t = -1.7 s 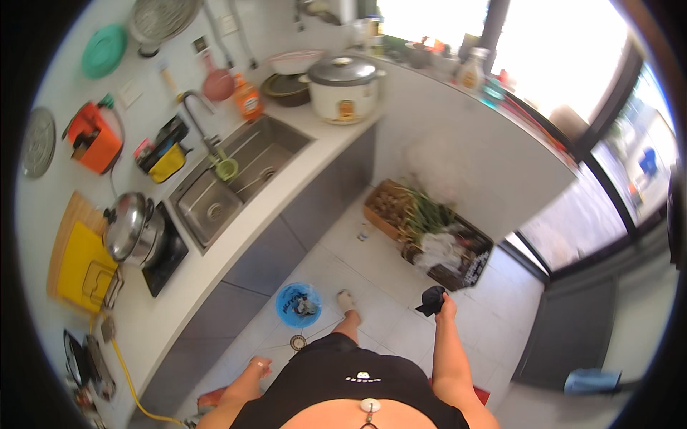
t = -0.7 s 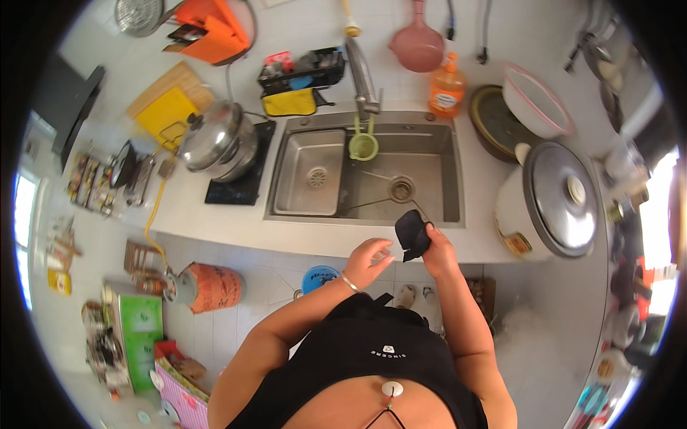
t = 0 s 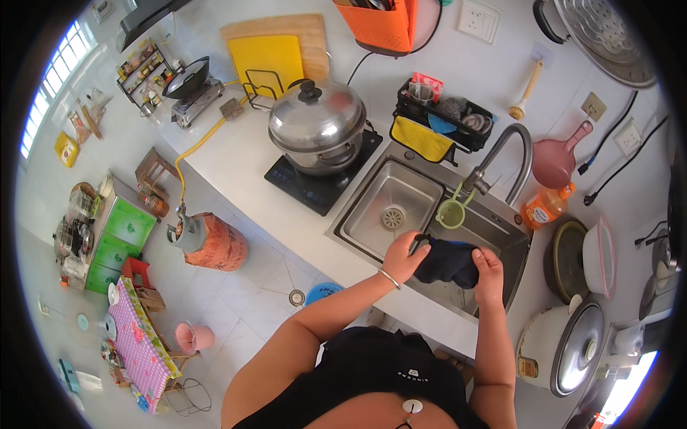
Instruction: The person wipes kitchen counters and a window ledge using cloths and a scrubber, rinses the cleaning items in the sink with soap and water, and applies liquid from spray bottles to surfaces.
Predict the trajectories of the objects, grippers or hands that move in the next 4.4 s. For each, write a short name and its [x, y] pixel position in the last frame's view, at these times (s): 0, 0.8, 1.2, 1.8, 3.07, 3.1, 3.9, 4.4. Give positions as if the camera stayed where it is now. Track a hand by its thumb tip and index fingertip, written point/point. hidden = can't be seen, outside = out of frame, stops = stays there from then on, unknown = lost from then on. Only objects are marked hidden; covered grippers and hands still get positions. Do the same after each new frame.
blue and black cloth: [445, 263] [463, 238] [477, 231] [465, 258] [464, 255] [461, 255] [460, 245] [457, 259]
left hand: [427, 248]/[422, 237] [481, 236]/[479, 243] [480, 214]/[488, 218] [467, 242]/[476, 247] [466, 244]/[476, 244] [467, 248]/[475, 246] [452, 238]/[463, 244] [457, 252]/[463, 256]
right hand: [475, 252]/[470, 251] [497, 191]/[495, 178] [498, 198]/[494, 193] [571, 189]/[563, 194] [469, 249]/[472, 238] [464, 249]/[470, 237] [452, 243]/[459, 238] [467, 243]/[461, 243]

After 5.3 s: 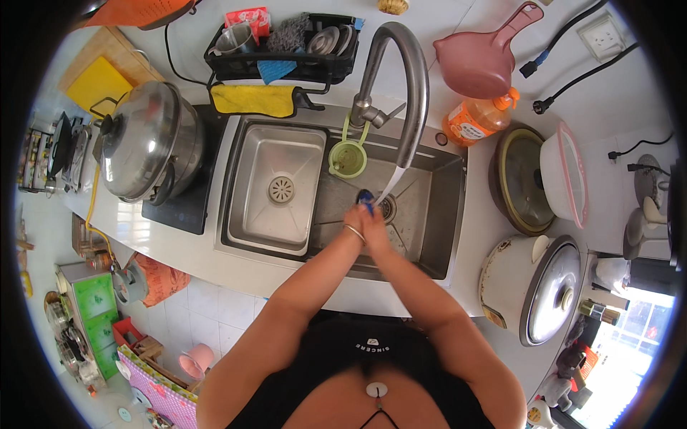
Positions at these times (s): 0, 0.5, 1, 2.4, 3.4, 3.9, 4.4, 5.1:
blue and black cloth: [366, 202] [387, 216] [374, 209] [367, 209] [378, 208] [378, 208] [374, 196] hidden
left hand: [367, 202]/[375, 202] [384, 205]/[394, 211] [361, 185]/[380, 195] [348, 190]/[380, 197] [372, 208]/[368, 204] [378, 220]/[374, 217] [381, 209]/[369, 202] [400, 230]/[384, 225]
right hand: [367, 206]/[373, 200] [383, 200]/[383, 200] [378, 197]/[373, 198] [380, 214]/[375, 208] [376, 224]/[370, 203] [384, 214]/[384, 206] [388, 182]/[385, 173] [387, 222]/[369, 205]

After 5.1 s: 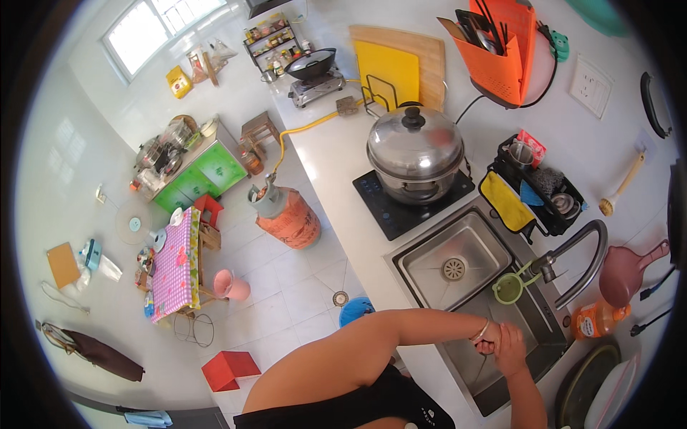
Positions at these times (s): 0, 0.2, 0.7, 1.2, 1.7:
left hand: [497, 356]/[492, 345] [496, 358]/[496, 351] [494, 335]/[499, 329] [489, 330]/[495, 312] [501, 296]/[502, 297]
right hand: [499, 343]/[503, 322] [506, 339]/[515, 316] [482, 341]/[485, 332] [510, 333]/[502, 329] [504, 329]/[496, 322]

